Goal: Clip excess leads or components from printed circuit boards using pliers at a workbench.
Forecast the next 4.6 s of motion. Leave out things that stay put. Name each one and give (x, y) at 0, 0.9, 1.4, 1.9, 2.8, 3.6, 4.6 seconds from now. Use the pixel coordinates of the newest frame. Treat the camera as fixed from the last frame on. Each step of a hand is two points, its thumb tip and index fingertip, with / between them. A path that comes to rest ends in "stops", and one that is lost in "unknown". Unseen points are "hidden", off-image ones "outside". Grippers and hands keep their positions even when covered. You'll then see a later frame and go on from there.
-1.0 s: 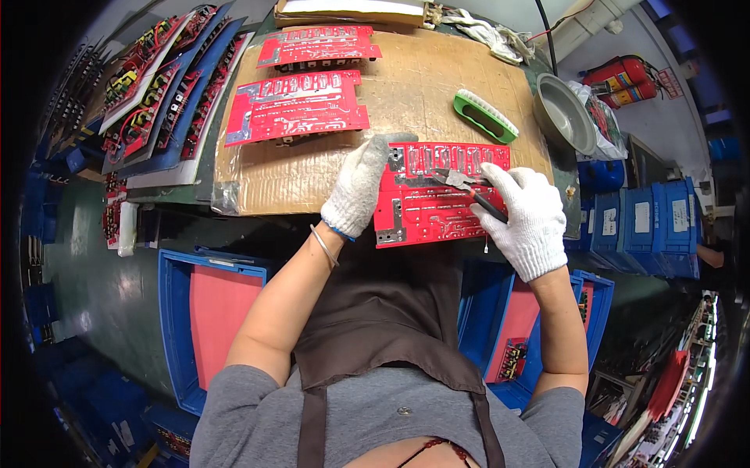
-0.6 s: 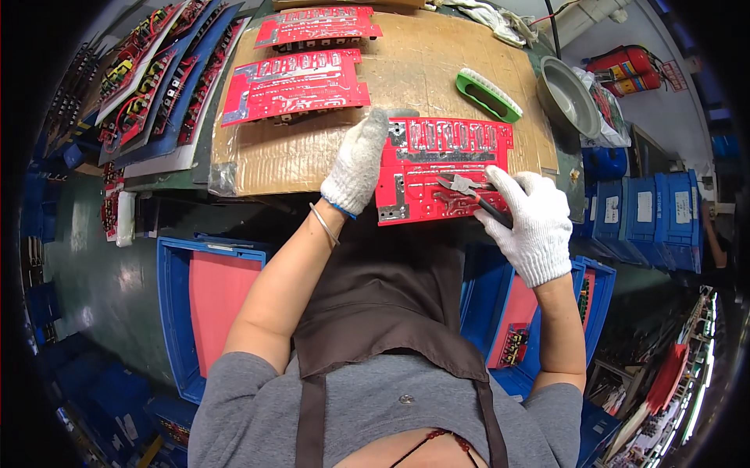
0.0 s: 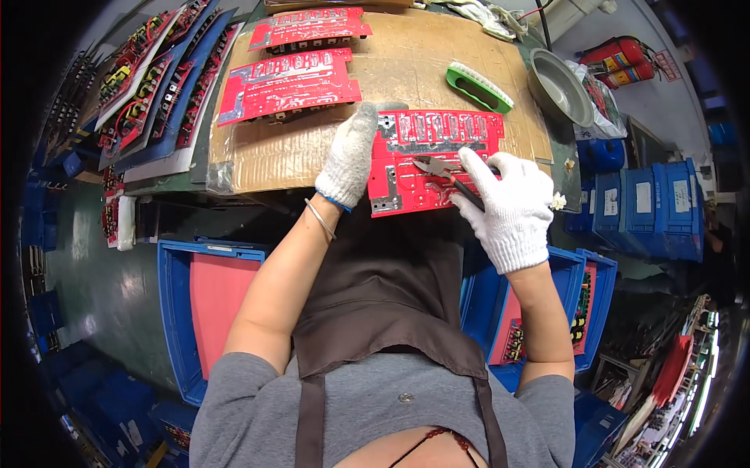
black-handled cutting pliers: (450, 177) (508, 239) (506, 230) (501, 228) (509, 227) (508, 219) (506, 192)
right hand: (460, 203)/(466, 156) (496, 256)/(519, 228) (497, 249)/(523, 220) (486, 248)/(514, 223) (499, 242)/(519, 224) (498, 240)/(520, 212) (502, 215)/(517, 182)

